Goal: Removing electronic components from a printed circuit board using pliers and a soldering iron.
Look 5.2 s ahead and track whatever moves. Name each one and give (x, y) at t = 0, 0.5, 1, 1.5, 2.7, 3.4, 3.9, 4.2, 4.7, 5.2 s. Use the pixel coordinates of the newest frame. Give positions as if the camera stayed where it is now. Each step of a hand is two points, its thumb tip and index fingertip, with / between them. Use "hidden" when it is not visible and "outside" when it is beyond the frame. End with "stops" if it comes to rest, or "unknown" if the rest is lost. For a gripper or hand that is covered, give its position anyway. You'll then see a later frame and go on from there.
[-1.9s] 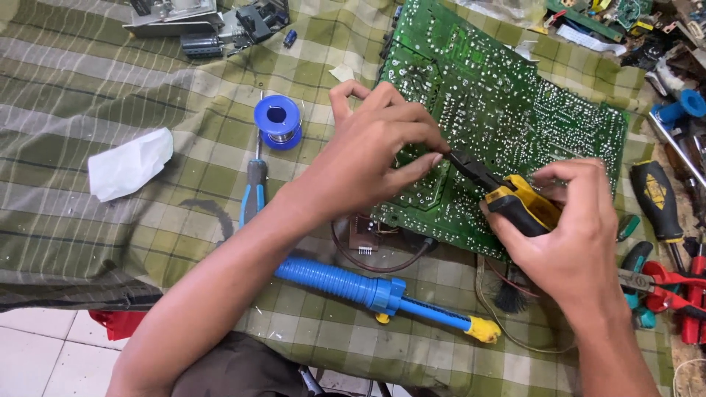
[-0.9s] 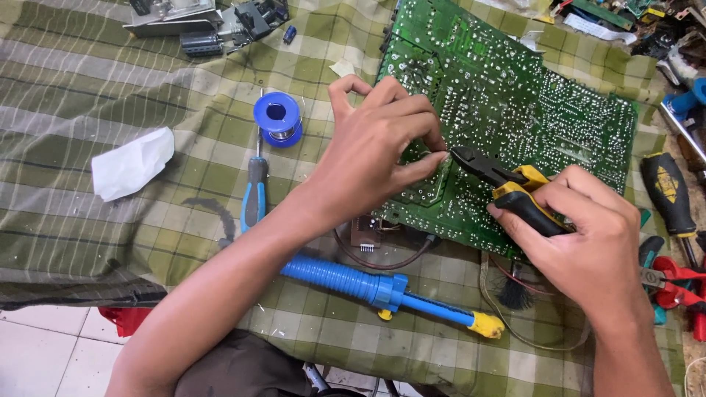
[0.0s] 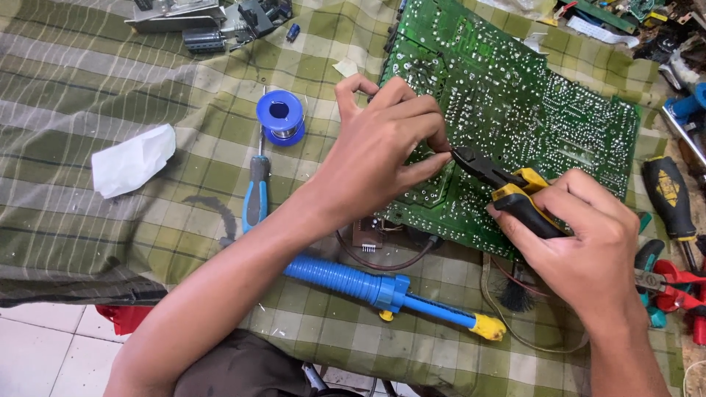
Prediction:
yellow and black cutting pliers: (511, 189) (511, 191) (510, 191) (512, 186) (514, 194) (511, 185) (513, 189) (521, 187) (580, 166) (656, 180)
left hand: (452, 161)/(439, 151) (454, 160)/(439, 152) (455, 163)/(443, 154) (456, 159)/(447, 151) (456, 163)/(446, 155) (457, 161)/(444, 154) (448, 158)/(442, 155) (442, 157)/(437, 157) (435, 160)/(428, 163) (463, 163)/(454, 157)
right hand: (500, 200)/(533, 217) (501, 204)/(534, 221) (495, 206)/(545, 231) (496, 205)/(549, 231) (507, 222)/(532, 184) (492, 199)/(537, 225) (498, 201)/(536, 229) (488, 196)/(542, 221) (543, 173)/(564, 180) (622, 191)/(660, 206)

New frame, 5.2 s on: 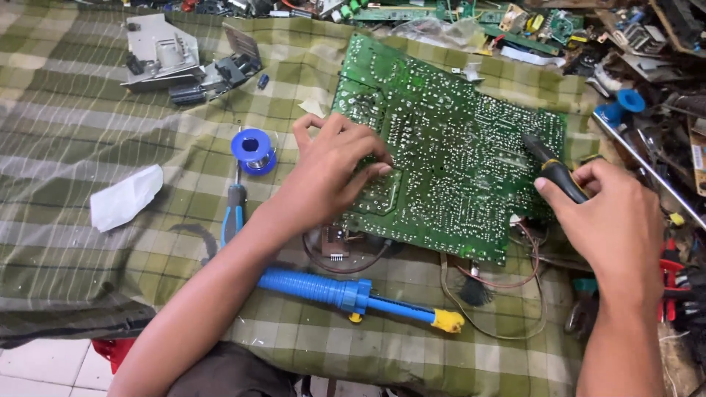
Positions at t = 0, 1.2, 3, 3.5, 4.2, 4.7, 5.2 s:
orange-handled soldering iron: hidden hidden hidden hidden (571, 225) (504, 240) (495, 240)
left hand: (391, 172)/(386, 168) (392, 175)/(382, 170) (379, 175)/(382, 171) (339, 158)/(382, 175) (334, 161)/(377, 183) stops
right hand: (540, 185)/(572, 195) (400, 175)/(409, 166) unknown

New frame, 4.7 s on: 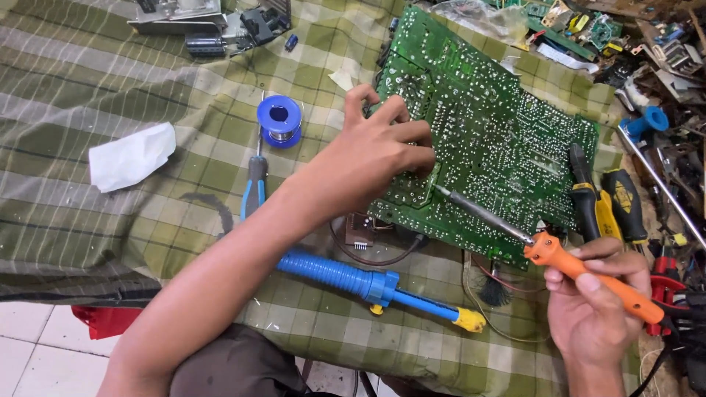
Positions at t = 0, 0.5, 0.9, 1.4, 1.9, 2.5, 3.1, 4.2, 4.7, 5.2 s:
left hand: (375, 146)/(423, 174) (375, 145)/(421, 174) (377, 145)/(420, 173) (379, 145)/(418, 175) (394, 148)/(417, 171) (398, 153)/(412, 163) (402, 154)/(409, 157) (401, 148)/(405, 159) stops

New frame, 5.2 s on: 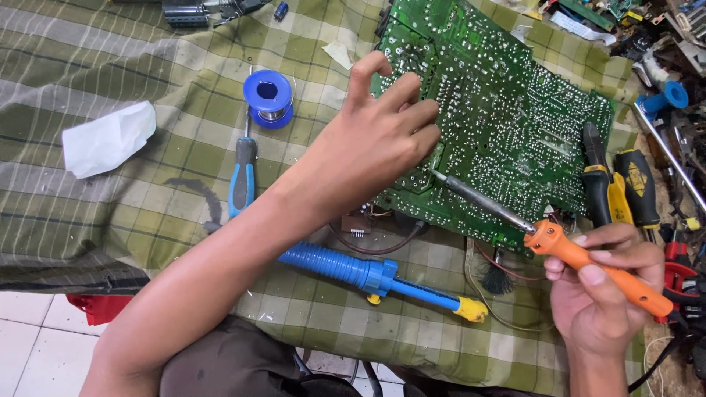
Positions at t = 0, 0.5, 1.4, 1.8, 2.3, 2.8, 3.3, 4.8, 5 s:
left hand: (403, 127)/(407, 140) (399, 127)/(407, 139) (404, 132)/(422, 145) (413, 136)/(416, 140) (396, 136)/(416, 133) (395, 151)/(418, 138) (400, 146)/(418, 138) (394, 114)/(409, 138) (406, 114)/(412, 137)

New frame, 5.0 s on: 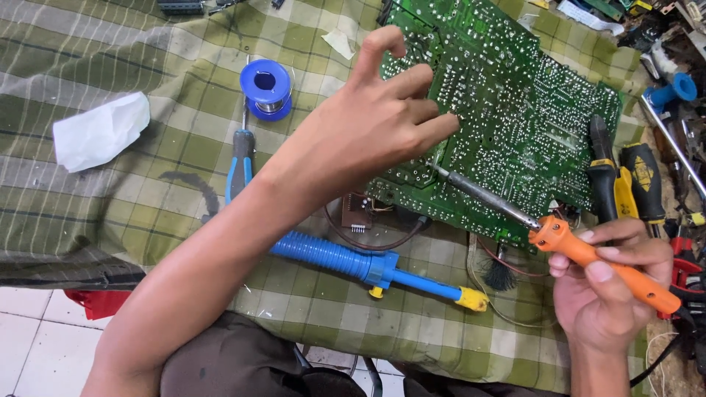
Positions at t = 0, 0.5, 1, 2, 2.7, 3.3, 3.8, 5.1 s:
orange-handled soldering iron: (550, 233) (551, 233) (552, 231) (574, 231) (575, 233) (555, 233) (549, 231) (548, 234)
left hand: (411, 105)/(416, 130) (403, 107)/(414, 133) (416, 126)/(400, 144) (426, 142)/(424, 138) (397, 116)/(426, 133) (414, 124)/(420, 142) (415, 121)/(417, 146) (422, 130)/(422, 146)
right hand: (591, 263)/(608, 259) (591, 263)/(611, 261) (594, 260)/(610, 259) (621, 260)/(636, 257) (622, 261)/(638, 260) (599, 261)/(618, 259) (592, 258)/(611, 256) (590, 263)/(607, 260)

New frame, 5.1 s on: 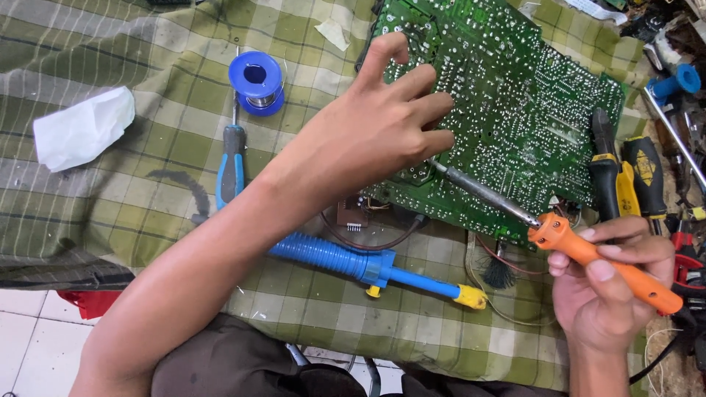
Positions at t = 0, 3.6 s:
orange-handled soldering iron: (549, 232) outside
left hand: (420, 126)/(419, 142) (377, 81)/(424, 96)
right hand: (593, 262)/(610, 259) outside

